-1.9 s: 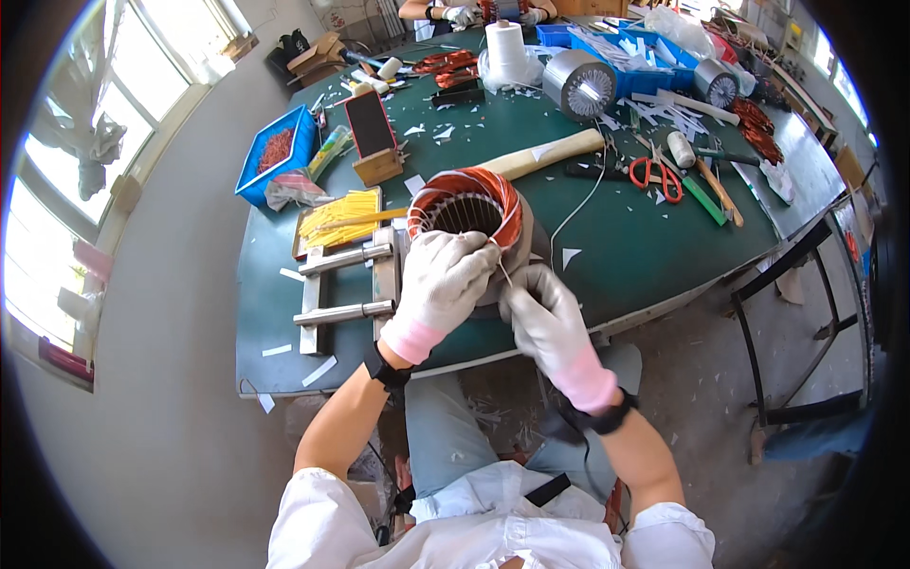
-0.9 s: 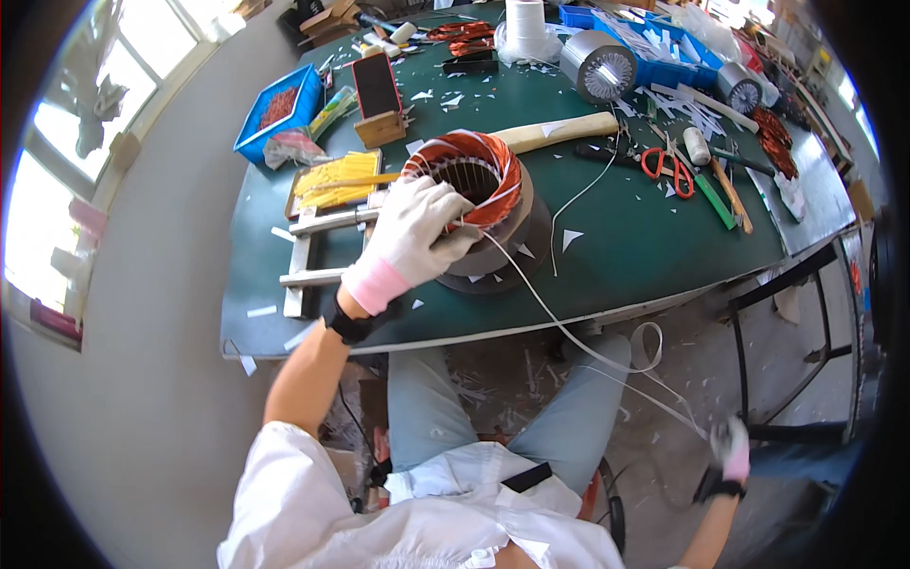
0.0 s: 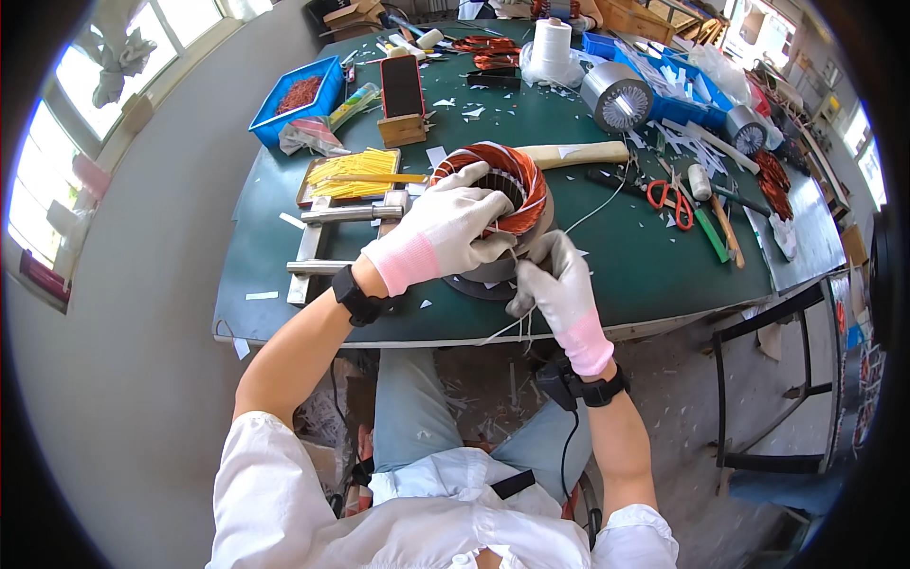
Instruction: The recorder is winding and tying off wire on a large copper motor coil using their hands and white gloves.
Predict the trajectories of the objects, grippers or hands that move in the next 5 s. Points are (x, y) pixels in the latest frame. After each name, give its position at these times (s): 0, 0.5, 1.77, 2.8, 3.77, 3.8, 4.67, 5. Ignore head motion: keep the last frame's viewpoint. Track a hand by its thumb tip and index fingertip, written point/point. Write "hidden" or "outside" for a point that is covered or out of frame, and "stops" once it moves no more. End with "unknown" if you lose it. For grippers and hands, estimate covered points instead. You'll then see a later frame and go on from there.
white lacing string: (520, 306) (521, 297) (587, 345) (537, 315) (505, 312) (509, 317) (543, 371) (524, 366)
left hand: (501, 239)/(498, 216) (503, 242)/(499, 214) (499, 243)/(499, 224) (483, 244)/(489, 219) (487, 230)/(479, 192) (490, 225)/(477, 186) (487, 236)/(484, 220) (485, 236)/(475, 221)
right hand: (521, 265)/(532, 262) (526, 273)/(540, 268) (659, 496)/(658, 490) (545, 206)/(528, 222) (513, 346)/(493, 341) (505, 369)/(478, 378) (602, 338)/(575, 325) (628, 318)/(596, 336)

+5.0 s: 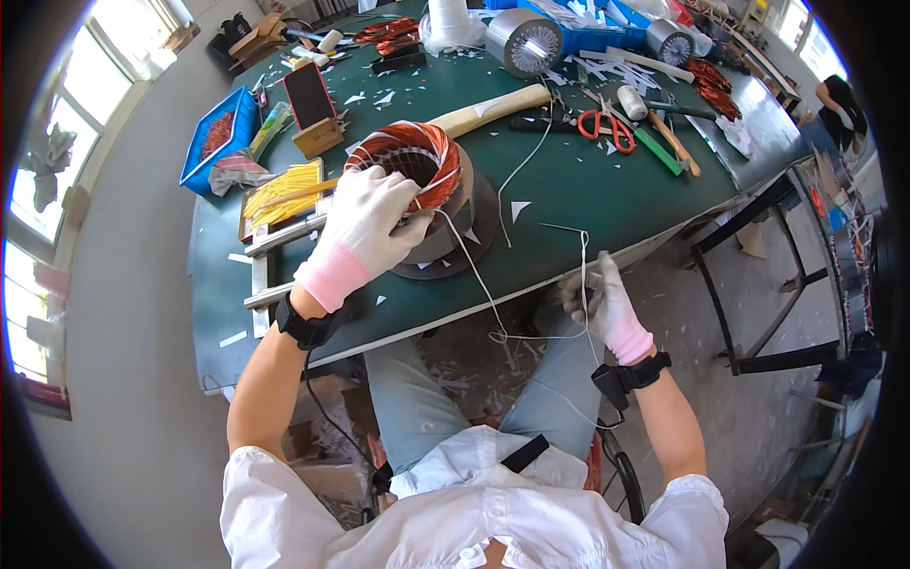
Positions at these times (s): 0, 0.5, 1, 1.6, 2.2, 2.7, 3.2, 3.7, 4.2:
white lacing string: (505, 333) (495, 316) (472, 251) (464, 250) (481, 272) (549, 284) (488, 326) (566, 263) (524, 308)
thin metal lacing needle: (562, 228) (551, 275) hidden hidden hidden hidden hidden hidden hidden
left hand: (423, 217)/(409, 205) (418, 221)/(429, 180) (420, 217)/(430, 179) (425, 216)/(427, 191) (420, 218)/(409, 151) (433, 216)/(420, 188) (421, 217)/(415, 204) (413, 216)/(409, 196) (368, 194)/(370, 170)
right hand: (596, 258)/(569, 284) (564, 278)/(550, 311) (468, 262)/(464, 279) (449, 250)/(453, 293) (488, 272)/(460, 300) (615, 321)/(607, 307) (707, 355)/(695, 347) (725, 322)/(726, 335) (730, 399)/(722, 412)

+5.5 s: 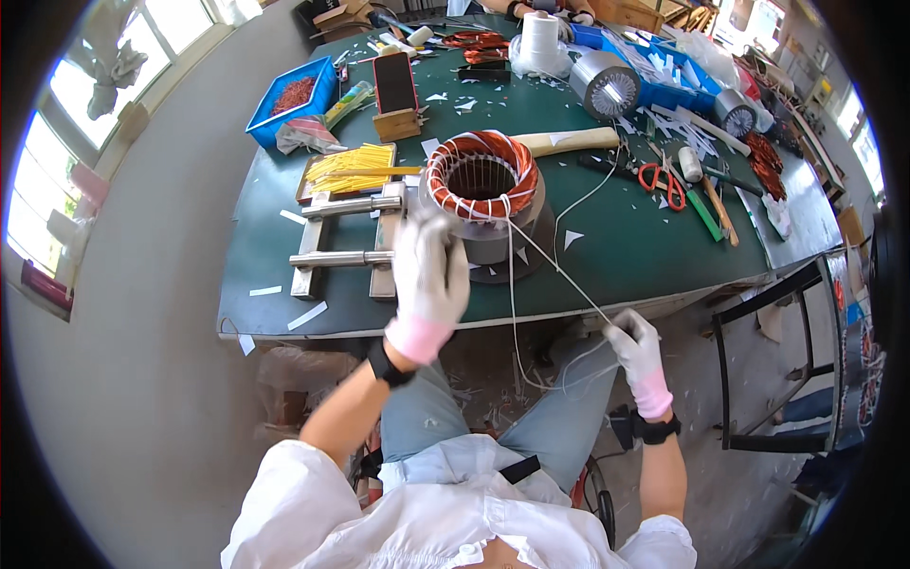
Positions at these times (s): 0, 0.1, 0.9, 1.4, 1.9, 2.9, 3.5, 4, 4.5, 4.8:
white lacing string: (557, 270) (563, 275) (596, 320) (542, 324) (476, 306) (485, 264) (559, 276) (536, 292) (530, 339) (550, 271)
left hand: (453, 245)/(455, 224) (486, 275)/(484, 244) (495, 325)/(506, 316) (497, 201)/(505, 190) (485, 226)/(489, 201) (495, 226)/(498, 200) (484, 225)/(490, 190) (483, 212)/(490, 179) (497, 225)/(501, 196) (497, 230)/(503, 197)
right hand: (609, 330)/(612, 340) (614, 337)/(617, 348) (700, 483)/(705, 478) (607, 293)/(606, 279) (536, 242)/(517, 260) (512, 237)/(522, 195) (585, 326)/(579, 308) (569, 282)/(581, 265) (518, 216)/(499, 233) (563, 178)/(545, 194)

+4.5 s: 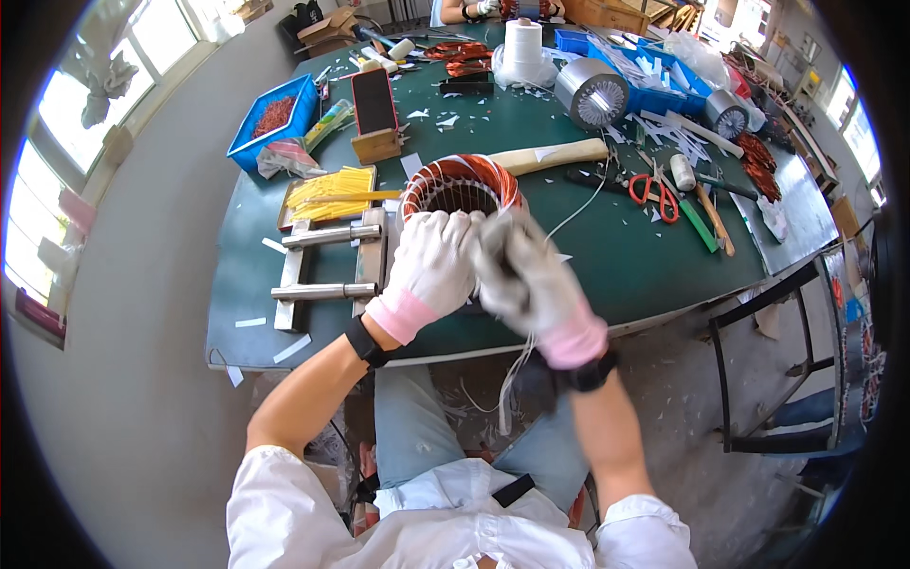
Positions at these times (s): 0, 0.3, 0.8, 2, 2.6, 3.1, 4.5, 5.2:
white lacing string: (513, 373) (533, 300) (503, 261) (532, 327) (480, 354) (554, 319) (541, 365) (474, 370)
left hand: (478, 253)/(480, 223) (477, 259)/(483, 225) (471, 253)/(482, 218) (478, 256)/(486, 250) (483, 262)/(495, 250) (493, 254)/(482, 253) (470, 255)/(474, 233) (454, 256)/(458, 228)
right hand: (496, 248)/(477, 265) (544, 202)/(525, 220) (510, 269)/(515, 235) (679, 399)/(687, 382) (530, 256)/(515, 260) (595, 235)/(588, 219) (711, 419)/(713, 410) (506, 251)/(485, 266)

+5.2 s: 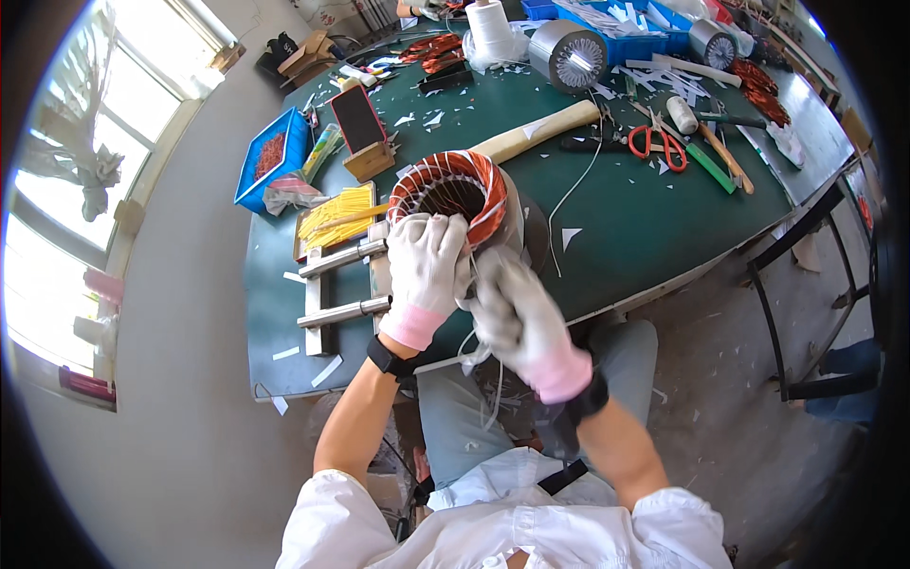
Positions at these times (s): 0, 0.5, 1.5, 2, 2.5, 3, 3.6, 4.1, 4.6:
white lacing string: (486, 370) (555, 306) (530, 340) (540, 292) (502, 375) (570, 280) (501, 277) (503, 306) (519, 358)
left hand: (459, 255)/(456, 225) (465, 251)/(460, 231) (461, 236)/(440, 196) (463, 246)/(466, 211) (457, 254)/(457, 224) (468, 250)/(459, 231) (465, 248)/(460, 212) (468, 246)/(469, 214) (467, 246)/(459, 226)
right hand: (499, 243)/(480, 262) (603, 201)/(597, 187) (518, 272)/(511, 240) (620, 281)/(621, 264) (486, 266)/(474, 274) (609, 209)/(598, 191) (511, 298)/(512, 275) (503, 285)/(478, 294) (595, 280)/(555, 333)

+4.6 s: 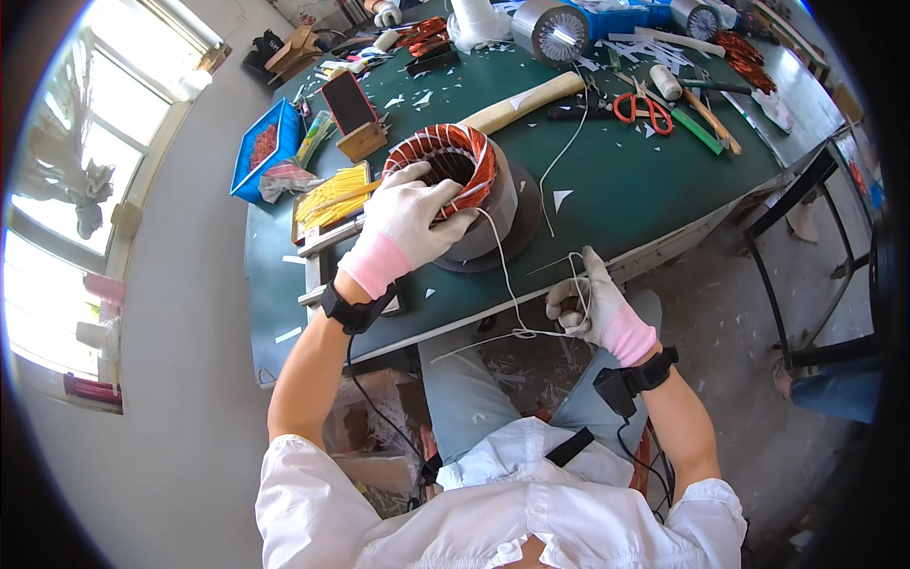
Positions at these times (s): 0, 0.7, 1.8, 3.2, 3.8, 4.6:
white lacing string: (520, 324) (525, 297) (496, 252) (519, 352) (566, 246) (533, 297)
thin metal lacing needle: (549, 265) (529, 292) hidden hidden hidden hidden
left hand: (462, 213)/(452, 195) (462, 214)/(463, 181) (460, 219)/(456, 174) (456, 223)/(449, 183) (467, 217)/(459, 197) (464, 213)/(449, 176)
right hand: (590, 244)/(555, 297) (555, 278)/(541, 315) (506, 271)/(489, 275) (462, 239)/(451, 238) (581, 163)/(575, 148) (501, 272)/(471, 275)

